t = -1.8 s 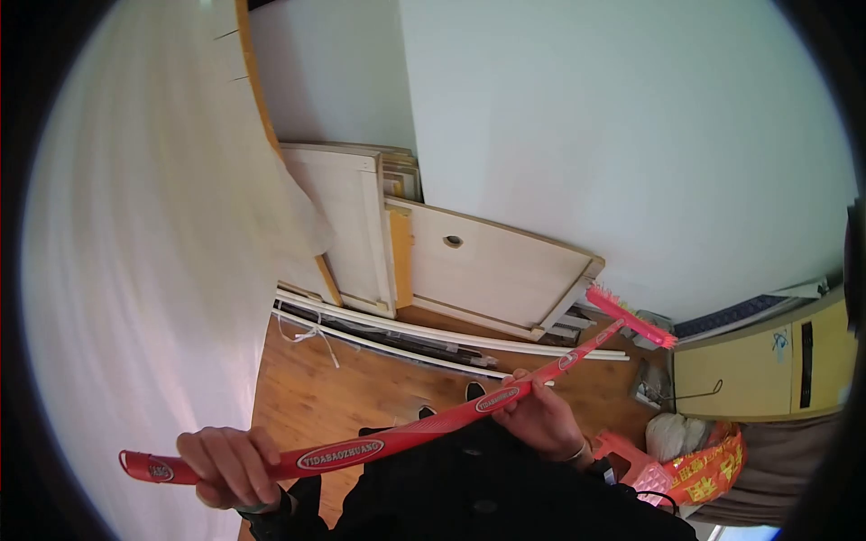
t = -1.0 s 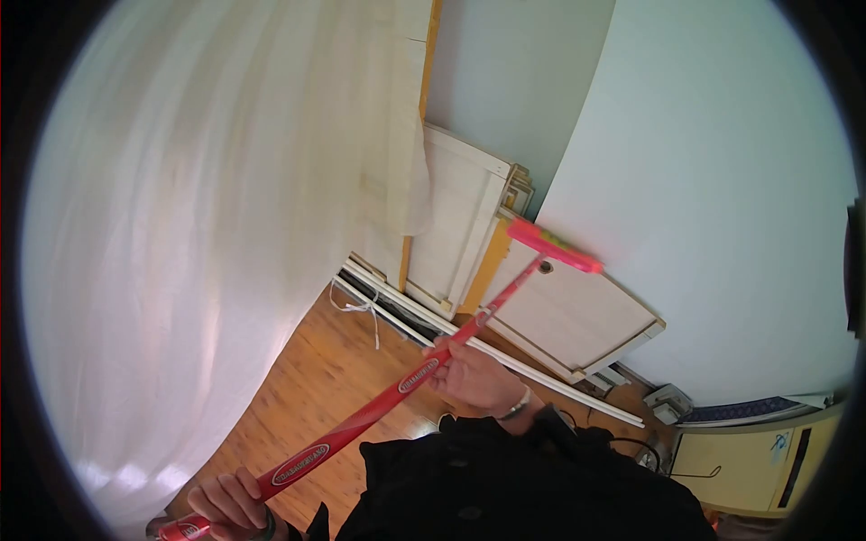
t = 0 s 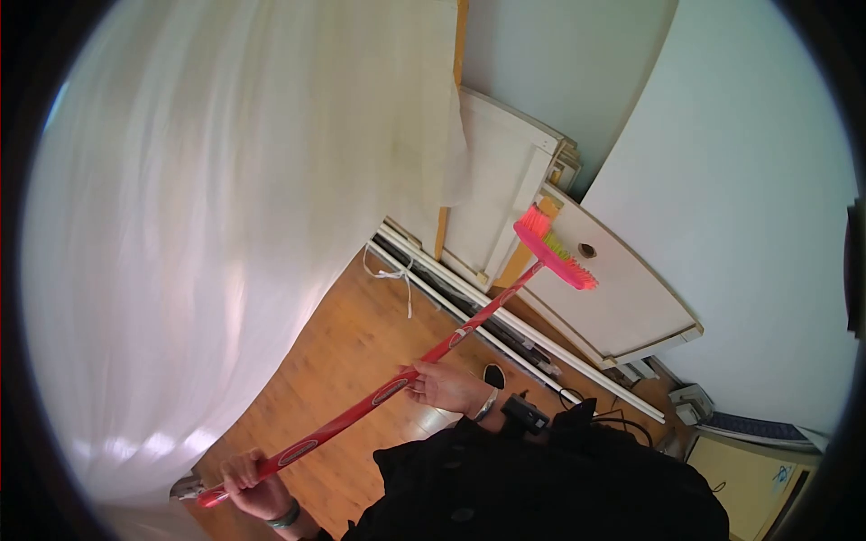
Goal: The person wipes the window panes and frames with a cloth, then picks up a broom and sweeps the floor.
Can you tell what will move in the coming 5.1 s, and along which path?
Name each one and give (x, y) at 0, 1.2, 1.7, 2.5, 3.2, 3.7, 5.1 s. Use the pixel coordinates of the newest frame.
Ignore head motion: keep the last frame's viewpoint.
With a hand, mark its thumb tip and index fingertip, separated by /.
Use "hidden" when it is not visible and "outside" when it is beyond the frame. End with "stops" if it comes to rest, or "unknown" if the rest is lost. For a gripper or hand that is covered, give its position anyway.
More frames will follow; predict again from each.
red-handled broom with pink and green bristles: (433, 356) (458, 307) (324, 389) (293, 310) (341, 316) (343, 322) (306, 324)
left hand: (229, 475)/(239, 487) (314, 471)/(300, 464) (193, 533)/(195, 520) (210, 471)/(218, 467) (203, 471)/(213, 473) (201, 474)/(209, 472) (202, 430)/(209, 428)
right hand: (415, 362)/(403, 366) (464, 312)/(453, 317) (373, 352)/(356, 356) (324, 275)/(321, 284) (358, 308)/(346, 318) (341, 329)/(331, 336) (324, 320)/(317, 325)

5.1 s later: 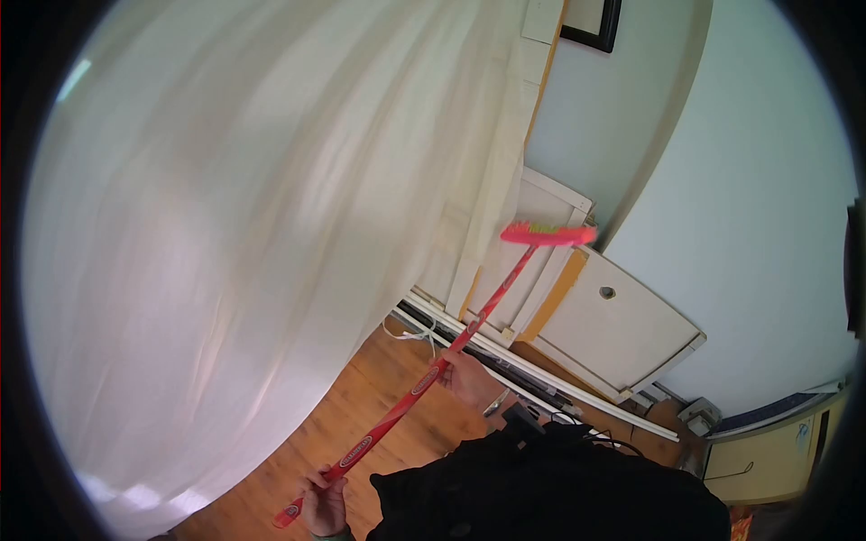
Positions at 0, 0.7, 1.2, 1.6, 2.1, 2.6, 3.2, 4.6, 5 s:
red-handled broom with pink and green bristles: (455, 348) (432, 332) (424, 320) (416, 330) (397, 317) (455, 305) (494, 319) (451, 307) (452, 289)
left hand: (302, 494)/(316, 490) (295, 428)/(305, 424) (291, 372)/(299, 373) (329, 345)/(330, 347) (287, 351)/(284, 342) (380, 340)/(386, 330) (397, 312)/(405, 306) (368, 280)/(372, 277) (357, 263)/(359, 259)
right hand: (448, 351)/(438, 358) (422, 341)/(423, 344) (411, 337)/(407, 341) (419, 342)/(417, 345) (397, 332)/(393, 335) (451, 326)/(449, 328) (482, 342)/(479, 345) (449, 322)/(443, 321) (439, 307)/(436, 307)

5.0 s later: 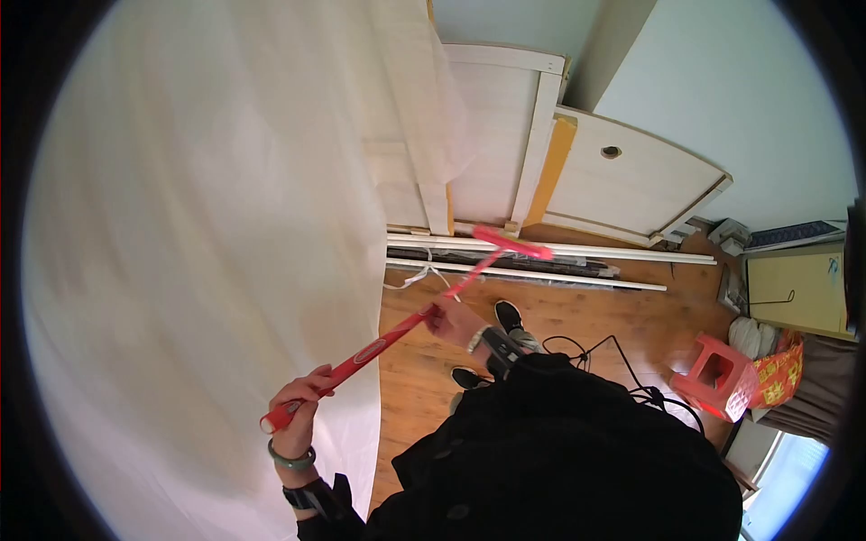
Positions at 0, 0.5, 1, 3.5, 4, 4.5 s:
red-handled broom with pink and green bristles: (441, 300) (451, 289) (436, 299) hidden hidden (663, 392)
left hand: (316, 399)/(315, 398) (353, 386)/(357, 391) (334, 417)/(335, 423) unknown
right hand: (434, 298)/(431, 302) (446, 283)/(443, 290) (432, 297)/(427, 303) unknown

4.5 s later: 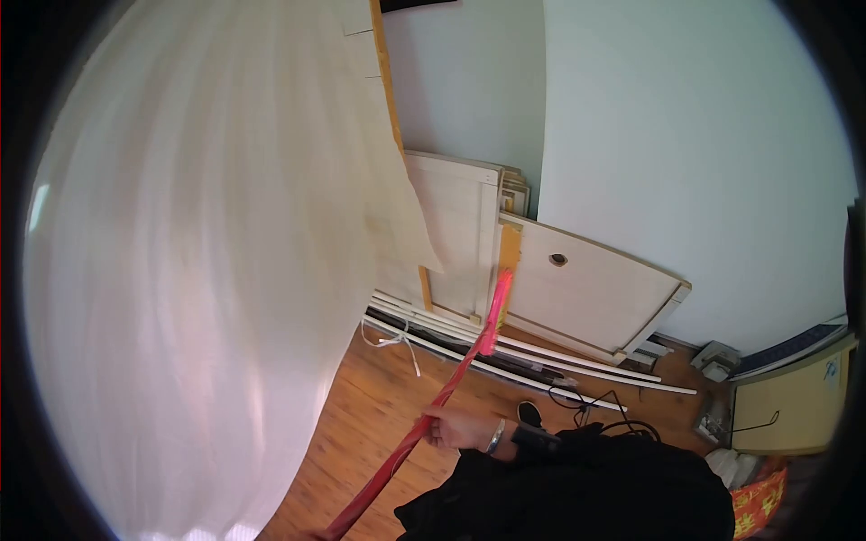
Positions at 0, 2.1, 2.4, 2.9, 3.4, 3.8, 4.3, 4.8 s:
red-handled broom with pink and green bristles: (438, 403) hidden (596, 385) (596, 359) (569, 343) (574, 324) (584, 322) (584, 308)

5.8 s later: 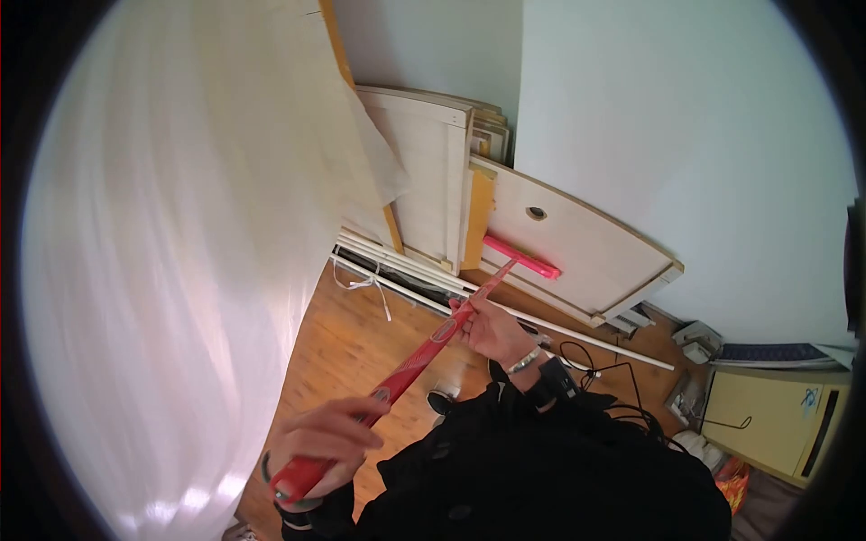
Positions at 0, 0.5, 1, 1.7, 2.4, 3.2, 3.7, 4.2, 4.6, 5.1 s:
red-handled broom with pink and green bristles: (471, 306) (339, 395) (228, 397) (231, 392) (265, 315) (317, 304) (306, 308) (307, 311) (307, 324) (301, 316)
right hand: (474, 300)/(470, 305) (379, 372)/(356, 387) (256, 389)/(245, 396) (273, 374)/(265, 381) (263, 315)/(261, 321) (267, 327)/(268, 333) (277, 326)/(276, 332) (280, 328)/(279, 334) (262, 340)/(263, 347) (289, 329)/(289, 334)

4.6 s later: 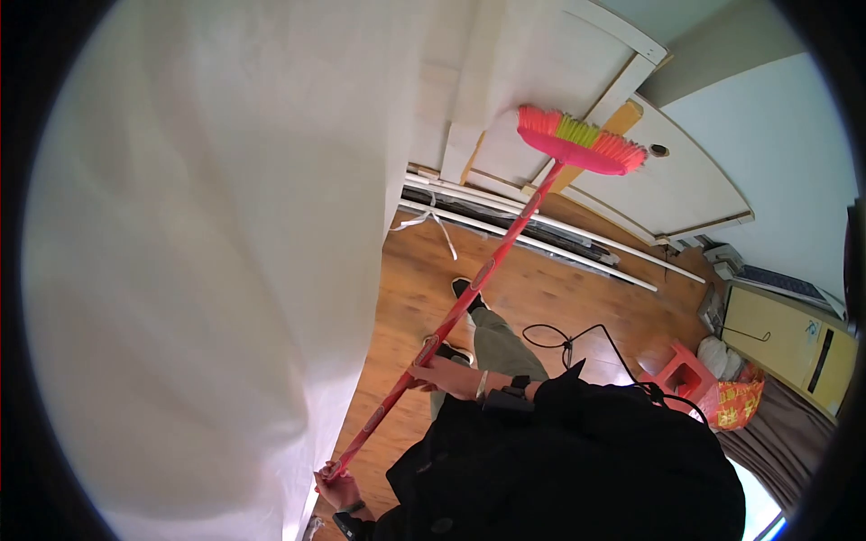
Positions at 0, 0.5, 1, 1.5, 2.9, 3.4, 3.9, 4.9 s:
red-handled broom with pink and green bristles: (453, 316) (432, 306) (431, 295) (429, 303) (364, 401) hidden hidden (680, 459)
left hand: (313, 473)/(324, 473) (319, 450)/(327, 448) (313, 422)/(319, 423) (289, 447)/(297, 447) outside unknown
right hand: (410, 369)/(407, 376) (411, 325)/(410, 333) (420, 303)/(415, 310) (417, 313)/(409, 322) (367, 391)/(344, 404) unknown

